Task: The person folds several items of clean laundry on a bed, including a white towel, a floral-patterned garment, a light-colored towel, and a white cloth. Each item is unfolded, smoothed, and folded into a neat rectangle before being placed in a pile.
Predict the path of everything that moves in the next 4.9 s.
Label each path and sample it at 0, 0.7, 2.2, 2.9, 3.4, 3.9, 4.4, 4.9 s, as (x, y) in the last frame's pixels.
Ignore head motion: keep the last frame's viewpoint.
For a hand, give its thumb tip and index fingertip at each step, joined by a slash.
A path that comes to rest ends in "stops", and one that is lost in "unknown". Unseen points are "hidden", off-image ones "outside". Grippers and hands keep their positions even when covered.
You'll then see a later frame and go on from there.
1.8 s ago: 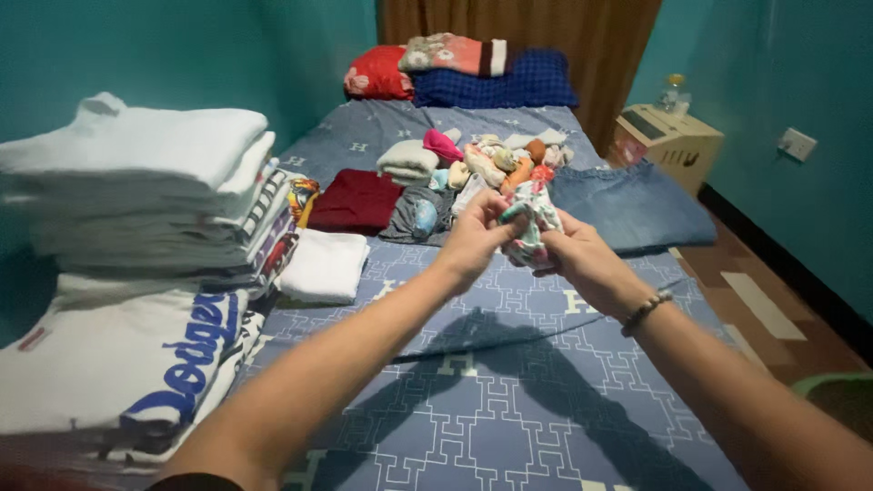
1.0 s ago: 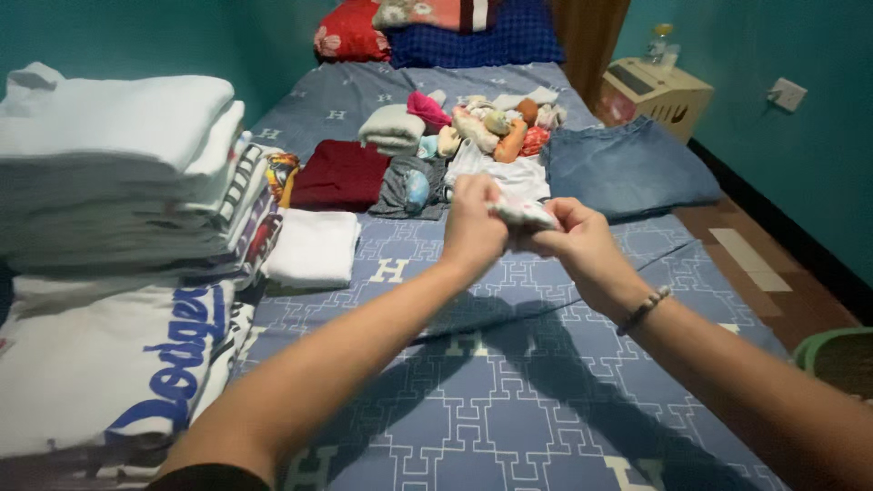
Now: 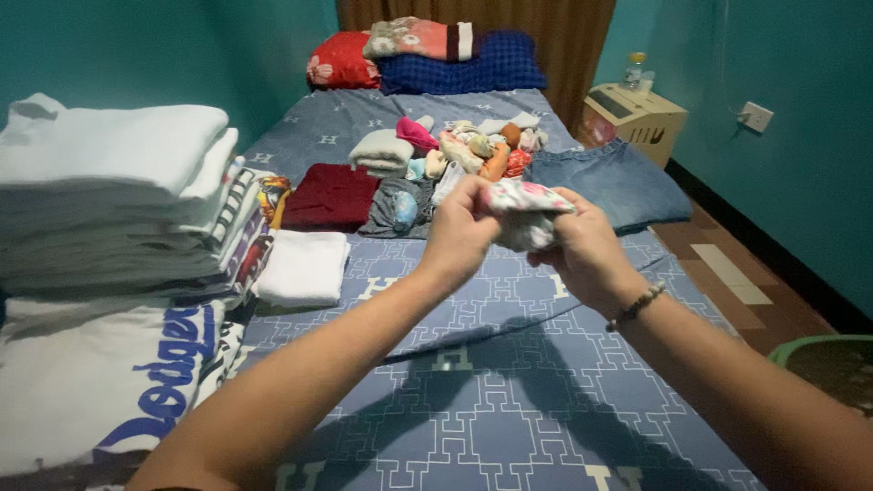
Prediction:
white floral underwear: (522, 213) (549, 230) (477, 237) (482, 332) (479, 133) (504, 182) stops
pale green patterned underwear: hidden hidden hidden hidden hidden (854, 468) (863, 443) (872, 416)
left hand: (503, 221)/(504, 205) (541, 269)/(542, 229) (467, 222)/(469, 210) (442, 229)/(437, 234) (459, 264)/(451, 249) (641, 470)/(645, 405) outside/(653, 442) (652, 455)/(652, 391)
right hand: (541, 226)/(530, 200) (562, 217)/(573, 207) (479, 268)/(482, 244) (490, 302)/(488, 311) (547, 162)/(556, 138) outside (808, 474)/(815, 455) outside

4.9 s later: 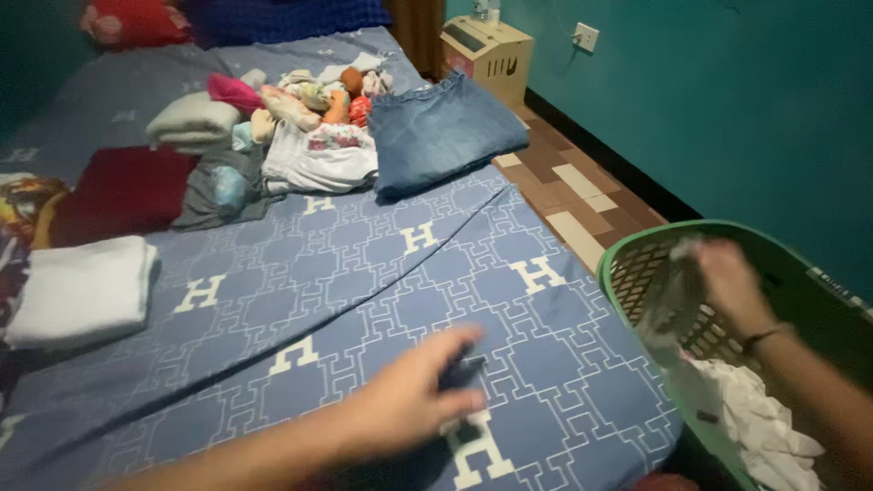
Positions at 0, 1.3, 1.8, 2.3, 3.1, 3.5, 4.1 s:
pale green patterned underwear: (671, 297) (400, 237) (337, 290) (310, 197) (301, 262) (282, 261) (315, 234)
left hand: (480, 408)/(480, 338) (283, 228)/(273, 227) (302, 183)/(315, 198) (219, 140)/(290, 154) (294, 180)/(309, 160) (127, 166)/(145, 178) (145, 231)/(153, 200)
right hand: (701, 246)/(696, 246) (474, 190)/(459, 167) (326, 269)/(331, 253) (290, 91)/(249, 111) (299, 147)/(282, 153) (370, 129)/(391, 161) (426, 170)/(440, 166)

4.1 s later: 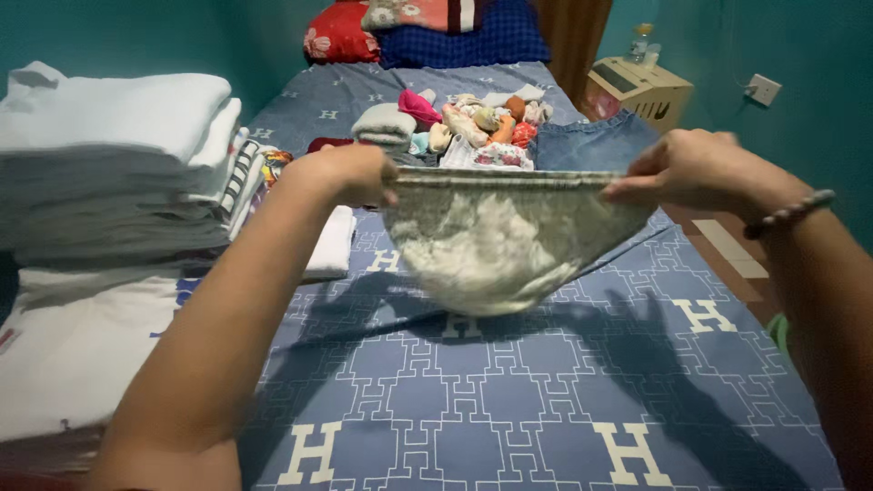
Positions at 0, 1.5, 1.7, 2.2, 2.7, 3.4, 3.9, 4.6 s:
pale green patterned underwear: (498, 235) (538, 318) (533, 318) (532, 318) (510, 315) (513, 304) (535, 311) (543, 310)
left hand: (393, 208)/(396, 187) (527, 331)/(523, 315) (521, 336)/(519, 314) (515, 327)/(512, 324) (490, 338)/(479, 331) (517, 314)/(519, 312) (526, 343)/(520, 326) (532, 331)/(532, 325)
right hand: (617, 198)/(626, 197) (545, 325)/(541, 312) (532, 336)/(533, 320) (553, 337)/(552, 334) (517, 347)/(521, 338) (520, 329)/(534, 320) (544, 278)/(546, 275) (538, 288)/(549, 284)

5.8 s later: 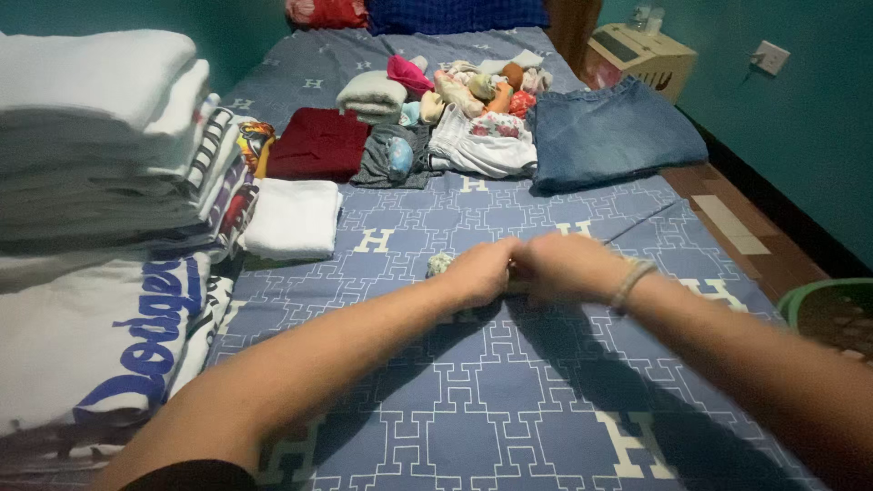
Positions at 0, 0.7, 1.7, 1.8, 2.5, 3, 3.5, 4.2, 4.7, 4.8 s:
pale green patterned underwear: (516, 273) (507, 269) (525, 230) (529, 224) (500, 202) (494, 190) (481, 177) (483, 158) (473, 181) (499, 170)
left hand: (516, 264)/(520, 257) (476, 276)/(459, 268) (497, 219)/(514, 192) (516, 236)/(552, 225) (508, 197)/(479, 161) (467, 184)/(467, 163) (474, 159)/(479, 137) (464, 164)/(452, 141) (451, 166)/(455, 154) (475, 182)/(472, 163)
right hand: (528, 294)/(526, 273) (526, 283)/(530, 281) (525, 175)/(507, 186) (536, 167)/(515, 178) (521, 177)/(494, 180) (511, 208)/(503, 185) (494, 197)/(504, 172) (516, 159)/(503, 143) (488, 183)/(510, 176) (523, 166)/(537, 159)

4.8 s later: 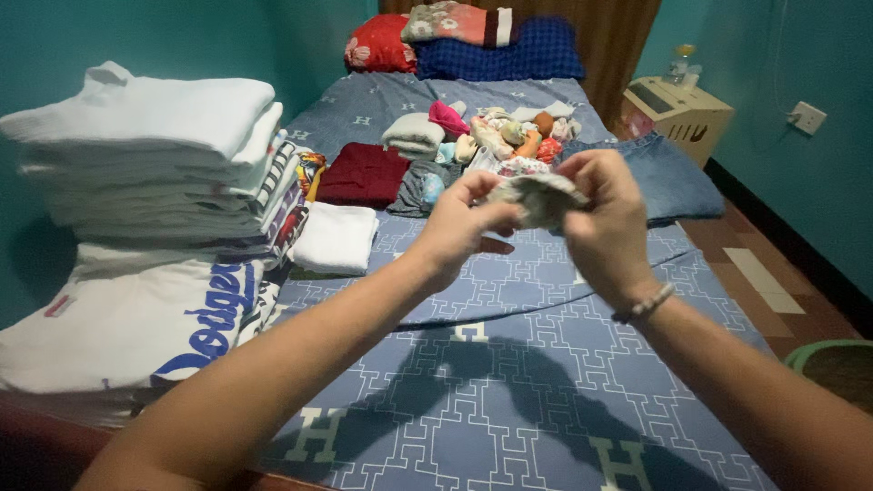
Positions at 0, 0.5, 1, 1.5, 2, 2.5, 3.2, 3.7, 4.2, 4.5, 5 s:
pale green patterned underwear: (536, 199) (501, 202) (459, 208) (525, 253) (494, 114) stops
white cloth towel: hidden hidden hidden hidden hidden outside outside outside (631, 287) (535, 340) (502, 315)
left hand: (514, 209)/(512, 192) (486, 188)/(486, 174) (478, 180)/(478, 188) (472, 217)/(466, 228) (561, 310)/(555, 267) outside outside outside (565, 168)/(552, 163) (485, 331)/(488, 326) (499, 360)/(503, 342)
right hand: (559, 198)/(572, 193) (509, 231)/(521, 233) (483, 248)/(481, 211) (544, 245)/(537, 239) (721, 199)/(715, 188) outside outside outside (785, 152)/(803, 160) (637, 304)/(634, 302) (521, 418)/(503, 332)

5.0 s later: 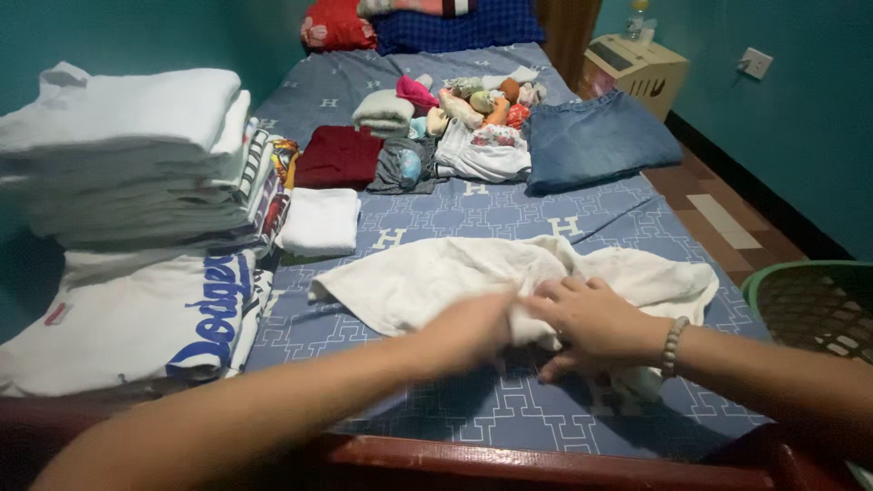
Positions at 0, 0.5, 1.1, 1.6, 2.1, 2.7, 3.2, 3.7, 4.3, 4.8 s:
white cloth towel: (511, 286) (527, 219) (539, 242) (529, 210) (491, 211) (530, 233) (483, 182) (451, 148) (503, 190) (513, 199)
left hand: (513, 329)/(514, 312) (438, 143)/(418, 119) (527, 176)/(539, 127) (410, 108)/(401, 102) (323, 105)/(332, 81) (532, 111)/(538, 131) outside/(475, 4) outside (399, 66)/(399, 64) (407, 98)/(402, 97)
right hand: (539, 380)/(513, 303) (530, 129)/(528, 126) (539, 142)/(531, 131) (617, 145)/(616, 144) (605, 127)/(595, 145) (578, 91)/(550, 107) (540, 137)/(542, 149) (585, 166)/(564, 152) (635, 137)/(630, 131) (663, 148)/(661, 142)

